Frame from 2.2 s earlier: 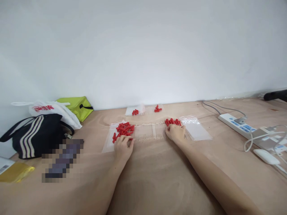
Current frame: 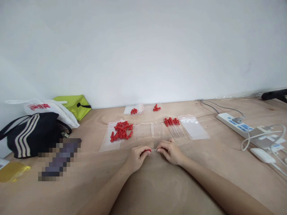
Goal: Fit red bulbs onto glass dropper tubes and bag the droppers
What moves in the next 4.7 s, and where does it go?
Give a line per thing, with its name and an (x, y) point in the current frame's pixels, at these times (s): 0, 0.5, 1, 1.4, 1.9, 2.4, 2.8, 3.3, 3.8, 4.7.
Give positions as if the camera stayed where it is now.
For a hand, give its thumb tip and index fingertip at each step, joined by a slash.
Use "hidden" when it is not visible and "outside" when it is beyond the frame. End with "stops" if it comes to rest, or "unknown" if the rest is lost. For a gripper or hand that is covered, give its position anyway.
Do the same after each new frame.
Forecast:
red rubber bulb: (146, 151) (146, 154) (145, 152) (174, 117) (176, 121) hidden hidden hidden hidden hidden
glass dropper tube: (155, 150) (155, 153) (153, 153) (178, 125) (180, 128) hidden hidden hidden hidden hidden
red rubber bulb: hidden hidden hidden hidden hidden hidden (135, 135) (143, 146) (145, 145) (147, 151)
glass dropper tube: hidden hidden hidden hidden hidden hidden hidden (157, 142) (154, 145) (154, 151)
left hand: (150, 151)/(152, 153) (151, 154)/(152, 156) (150, 153)/(151, 152) (145, 151)/(147, 146) (146, 151)/(147, 147) (131, 136)/(128, 135) (134, 138)/(134, 136) (145, 147)/(147, 144) (146, 146)/(149, 147) (150, 152)/(152, 154)
right hand: (158, 149)/(158, 153) (157, 152)/(157, 156) (154, 154)/(155, 156) (178, 124)/(177, 126) (175, 125)/(175, 127) (164, 128)/(165, 129) (164, 127)/(164, 129) (160, 144)/(156, 142) (157, 148)/(154, 148) (155, 150)/(154, 154)

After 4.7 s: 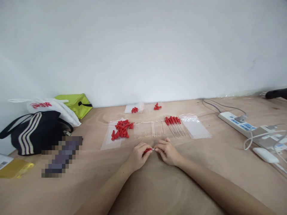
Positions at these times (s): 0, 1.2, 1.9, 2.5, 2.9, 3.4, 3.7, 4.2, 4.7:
red rubber bulb: (148, 150) (167, 120) hidden hidden hidden hidden hidden hidden hidden
glass dropper tube: (155, 149) (169, 127) hidden hidden hidden hidden hidden hidden hidden
red rubber bulb: hidden hidden hidden (146, 145) (147, 146) (148, 148) (148, 151) (146, 151) (146, 151)
glass dropper tube: hidden hidden hidden (157, 140) (155, 144) (154, 148) (155, 150) stops
left hand: (151, 151)/(152, 152) (147, 149)/(148, 146) (133, 124)/(132, 126) (146, 147)/(148, 143) (147, 146)/(150, 148) (148, 148)/(152, 149) (150, 151)/(152, 154) stops
right hand: (156, 148)/(154, 152) (166, 125)/(166, 126) (166, 126)/(167, 127) (164, 144)/(158, 141) (160, 146)/(158, 148) (159, 149)/(156, 150) (159, 148)/(157, 151) (159, 149)/(158, 152) (156, 149)/(156, 153)

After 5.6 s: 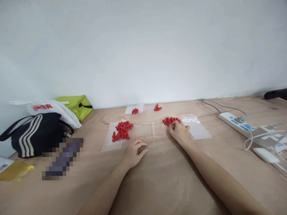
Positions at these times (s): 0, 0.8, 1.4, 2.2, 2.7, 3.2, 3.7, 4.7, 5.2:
red rubber bulb: hidden hidden (144, 146) (144, 146) (146, 146) (147, 150) (148, 150) (147, 147) (168, 121)
glass dropper tube: hidden hidden (157, 142) (156, 145) (155, 144) (155, 149) (155, 149) (155, 146) (171, 128)
left hand: (146, 150)/(147, 146) (130, 138)/(127, 138) (140, 147)/(140, 147) (146, 147)/(145, 147) (147, 146)/(150, 145) (149, 151)/(151, 153) (149, 151)/(151, 153) (150, 147)/(152, 148) (145, 149)/(147, 144)
right hand: (172, 126)/(173, 127) (165, 127)/(165, 130) (163, 143)/(165, 145) (159, 144)/(162, 146) (159, 144)/(160, 147) (158, 148)/(160, 151) (159, 148)/(160, 151) (156, 147)/(157, 149) (169, 126)/(169, 127)

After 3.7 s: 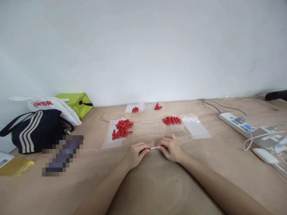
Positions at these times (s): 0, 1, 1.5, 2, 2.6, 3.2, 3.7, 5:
red rubber bulb: (148, 149) (147, 145) (168, 120) (166, 120) hidden hidden hidden hidden
glass dropper tube: (154, 148) (155, 145) (171, 127) (169, 127) hidden hidden hidden hidden
red rubber bulb: hidden hidden hidden hidden hidden (134, 131) (147, 138) (148, 142)
glass dropper tube: hidden hidden hidden hidden hidden (165, 132) (154, 137) (154, 141)
left hand: (149, 149)/(151, 151) (150, 146)/(151, 146) (144, 147)/(147, 142) (145, 147)/(147, 143) (134, 137)/(136, 135) (135, 132)/(136, 130) (146, 139)/(149, 137) (150, 143)/(151, 144)
right hand: (159, 147)/(159, 150) (156, 145)/(156, 148) (169, 125)/(169, 126) (167, 124)/(167, 126) (166, 126)/(166, 128) (166, 133)/(163, 133) (160, 138)/(157, 139) (158, 141)/(156, 142)

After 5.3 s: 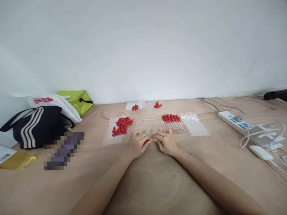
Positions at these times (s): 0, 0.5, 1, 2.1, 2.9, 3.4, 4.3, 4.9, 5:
red rubber bulb: (148, 140) (145, 139) (146, 140) (166, 118) (162, 119) hidden hidden hidden hidden
glass dropper tube: (153, 140) (153, 139) (153, 139) (169, 125) (164, 126) hidden hidden hidden hidden
red rubber bulb: hidden hidden hidden hidden hidden (130, 122) (138, 133) (145, 140) (145, 139)
glass dropper tube: hidden hidden hidden hidden hidden hidden (161, 134) (153, 138) (153, 139)
left hand: (150, 141)/(150, 143) (150, 141)/(150, 139) (149, 141)/(149, 141) (144, 139)/(143, 133) (142, 137)/(141, 134) (130, 124)/(130, 121) (138, 134)/(138, 131) (146, 141)/(146, 137) (147, 141)/(148, 138)
right hand: (156, 139)/(154, 142) (154, 138)/(153, 141) (156, 140)/(153, 141) (166, 123)/(167, 125) (162, 124)/(163, 127) (163, 125)/(164, 127) (164, 137)/(160, 134) (159, 140)/(156, 141) (159, 141)/(156, 141)

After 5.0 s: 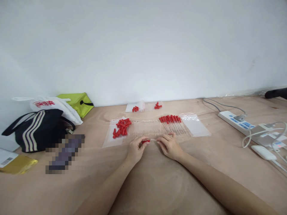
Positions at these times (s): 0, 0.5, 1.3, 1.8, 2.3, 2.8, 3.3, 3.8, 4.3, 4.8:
red rubber bulb: (146, 141) (148, 142) (148, 148) (150, 141) (167, 118) hidden hidden hidden hidden hidden
glass dropper tube: (154, 140) (153, 141) (155, 147) (158, 142) (170, 125) hidden hidden hidden hidden hidden
red rubber bulb: hidden hidden hidden hidden hidden hidden hidden (132, 132) (147, 142) (149, 144)
glass dropper tube: hidden hidden hidden hidden hidden hidden (160, 128) (165, 135) (154, 140) (154, 143)
left hand: (147, 142)/(149, 139) (148, 142)/(151, 142) (152, 149)/(153, 150) (147, 145)/(149, 137) (145, 145)/(147, 142) (143, 142)/(145, 142) (123, 129)/(121, 129) (132, 133)/(132, 132) (148, 142)/(150, 142) (149, 145)/(151, 145)
right hand: (159, 142)/(157, 142) (158, 144)/(155, 144) (158, 146)/(156, 149) (158, 143)/(158, 143) (169, 121)/(170, 122) (160, 125)/(163, 128) (164, 128)/(165, 131) (166, 137)/(164, 137) (160, 143)/(154, 140) (160, 144)/(153, 143)

